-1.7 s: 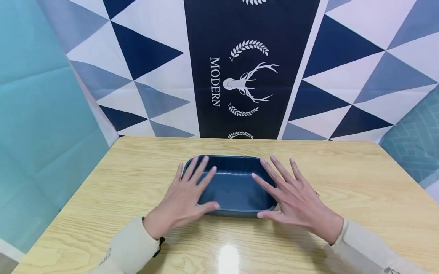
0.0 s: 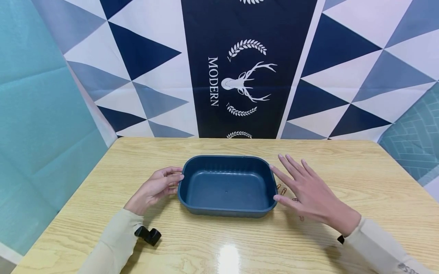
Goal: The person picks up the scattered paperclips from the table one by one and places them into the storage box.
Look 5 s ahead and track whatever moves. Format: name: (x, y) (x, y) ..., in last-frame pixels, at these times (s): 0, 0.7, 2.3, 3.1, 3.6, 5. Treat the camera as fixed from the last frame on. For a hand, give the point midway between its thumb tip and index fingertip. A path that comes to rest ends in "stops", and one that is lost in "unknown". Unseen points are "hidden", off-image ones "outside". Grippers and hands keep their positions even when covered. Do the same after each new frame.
right hand: (279, 181) (314, 168) (325, 191) (327, 190) stops

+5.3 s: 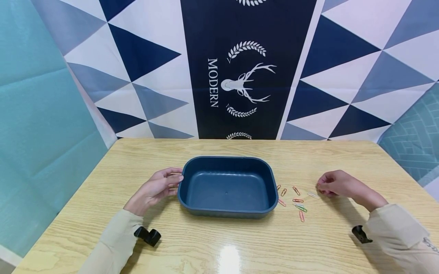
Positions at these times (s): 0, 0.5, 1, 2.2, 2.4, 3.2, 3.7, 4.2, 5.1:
red paperclip: (318, 190) (315, 188) (306, 187) (280, 180) (277, 180) (263, 180) (262, 180) (260, 180) (244, 195)
right hand: (326, 188) (321, 187) (311, 183) (285, 175) (282, 174) (269, 176) (267, 176) stops

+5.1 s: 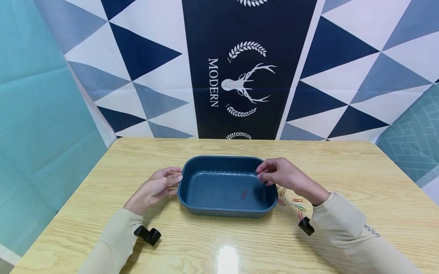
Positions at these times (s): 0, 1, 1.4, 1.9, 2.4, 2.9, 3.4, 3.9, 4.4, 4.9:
white paperclip: (312, 195) (312, 195) (312, 195) (312, 195) (312, 195) (312, 195) (313, 193) (314, 190) (314, 189) (313, 180)
right hand: (265, 175) (290, 170) (303, 173) (314, 177) (318, 187) (317, 192) (318, 191) (320, 188) (321, 187) (319, 177)

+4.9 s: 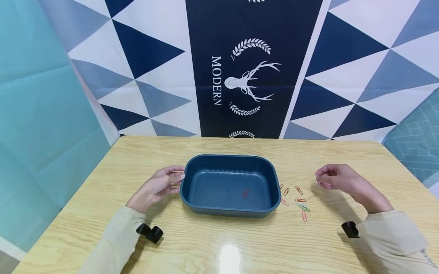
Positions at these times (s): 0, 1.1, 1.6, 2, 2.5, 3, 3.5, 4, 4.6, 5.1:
white paperclip: (318, 180) (288, 171) (269, 171) (264, 172) (259, 191) stops
right hand: (324, 178) (294, 167) (275, 167) (270, 168) (270, 168) (275, 165) (291, 171) (313, 181) (307, 190) (310, 192)

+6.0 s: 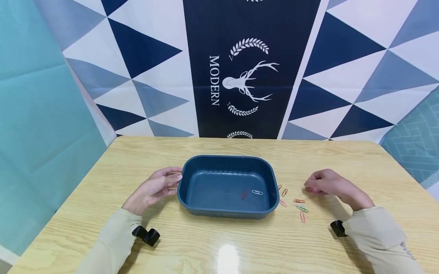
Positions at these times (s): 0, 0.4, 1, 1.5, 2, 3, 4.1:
red paperclip: (307, 186) (305, 183) (305, 184) (304, 181) (304, 177) (263, 169) (242, 189)
right hand: (315, 188) (311, 181) (311, 181) (310, 179) (310, 172) (270, 164) (256, 174)

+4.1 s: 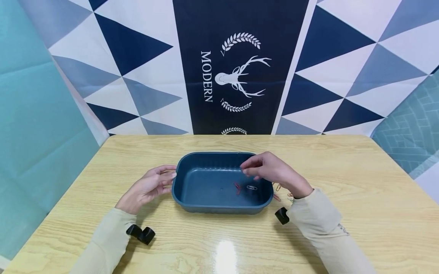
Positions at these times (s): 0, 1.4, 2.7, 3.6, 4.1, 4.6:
red paperclip: (291, 195) (291, 195) (291, 195) (298, 193) (302, 191) (302, 187)
right hand: (250, 169) (285, 164) (298, 191) (306, 194) (308, 191) (309, 186)

